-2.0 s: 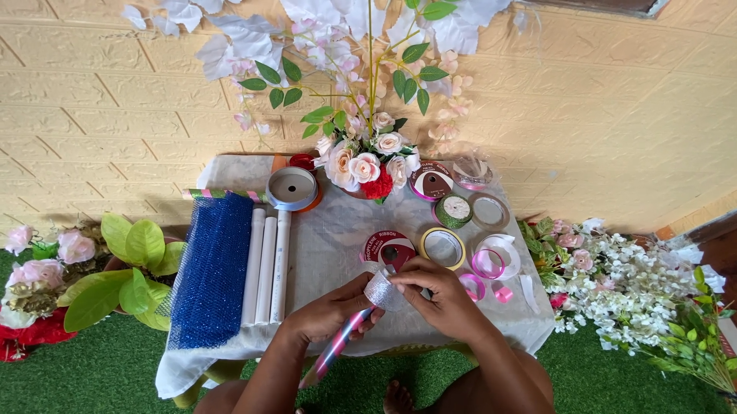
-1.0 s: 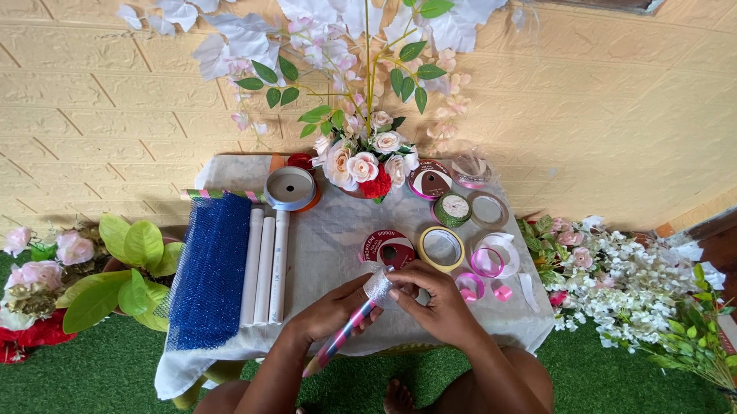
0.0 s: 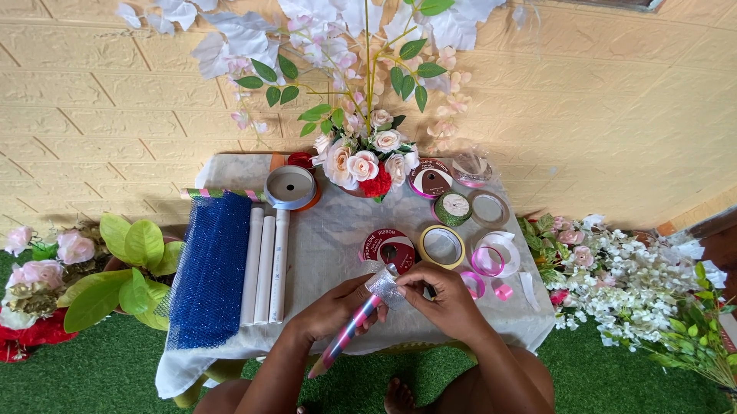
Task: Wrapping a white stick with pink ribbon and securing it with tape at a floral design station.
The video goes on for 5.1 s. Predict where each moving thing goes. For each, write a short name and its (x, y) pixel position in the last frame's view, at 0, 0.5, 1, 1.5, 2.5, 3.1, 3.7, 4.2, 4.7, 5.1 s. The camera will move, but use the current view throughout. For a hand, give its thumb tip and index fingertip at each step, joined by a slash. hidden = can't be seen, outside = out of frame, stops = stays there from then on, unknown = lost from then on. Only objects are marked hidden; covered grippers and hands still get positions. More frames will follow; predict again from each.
pink ribbon-wrapped stick: (351, 327) (352, 326) (350, 328) (347, 328) (337, 320) (301, 296) (302, 285) (315, 289) (314, 288) (319, 296)
left hand: (379, 284)/(386, 313) (378, 286)/(394, 300) (379, 288)/(398, 285) (377, 280)/(386, 305) (363, 269)/(373, 283) (331, 258)/(326, 259) (301, 247)/(297, 237) (320, 252)/(308, 238) (319, 252)/(302, 236) (322, 260)/(302, 238)
right hand: (399, 291)/(395, 284) (401, 286)/(399, 282) (400, 286)/(396, 269) (404, 272)/(399, 266) (366, 299)/(382, 254) (388, 292)/(391, 263) (392, 292)/(398, 270) (458, 289)/(451, 279) (443, 276)/(440, 260) (442, 256)/(439, 248)

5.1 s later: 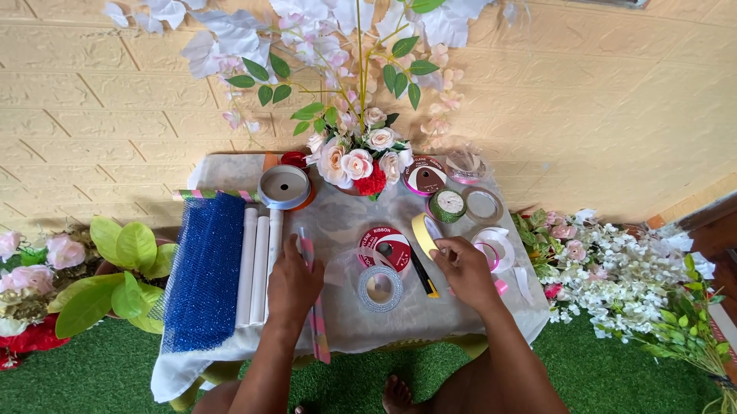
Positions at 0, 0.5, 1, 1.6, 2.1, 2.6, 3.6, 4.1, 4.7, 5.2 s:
yellow masking tape roll: (428, 237) (393, 249) (358, 269) (367, 264) (370, 273) (374, 279) (376, 285) (374, 282) (366, 271) (365, 267)
left hand: (317, 259)/(296, 238) (345, 256)/(334, 231) (379, 304)/(349, 230) (384, 297)/(335, 229) (380, 300)/(365, 241) (379, 306)/(371, 247) (378, 321)/(374, 247) (372, 321)/(372, 244) (350, 285)/(354, 286) (371, 261)/(371, 249)
right hand: (436, 253)/(434, 244) (404, 287)/(401, 271) (394, 288)/(384, 265) (378, 284)/(390, 246) (382, 281)/(380, 259) (396, 279)/(391, 269) (398, 284)/(391, 274) (403, 272)/(399, 270) (400, 257)/(398, 253) (395, 253)/(393, 250)

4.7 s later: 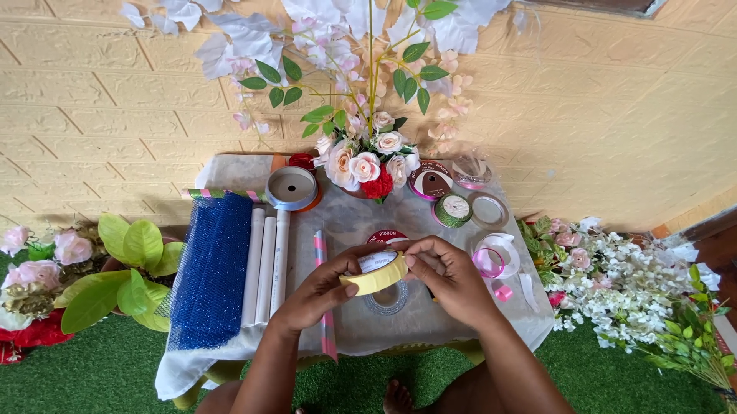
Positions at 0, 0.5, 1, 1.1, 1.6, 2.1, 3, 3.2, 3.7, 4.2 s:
left hand: (357, 286)/(361, 287) (378, 264)/(378, 251) (378, 263)/(384, 281) (378, 264)/(382, 285) (379, 270)/(376, 292) (377, 268)/(391, 280) (379, 270)/(375, 294) (377, 273)/(391, 283) (377, 277)/(386, 288) (368, 277)/(370, 293)
right hand: (407, 260)/(404, 256) (401, 256)/(400, 253) (388, 261)/(386, 258) (388, 263)/(386, 260) (387, 270)/(386, 268) (385, 275)/(383, 277) (387, 279)/(384, 276) (388, 276)/(383, 274) (386, 279)/(382, 276) (398, 277)/(390, 274)

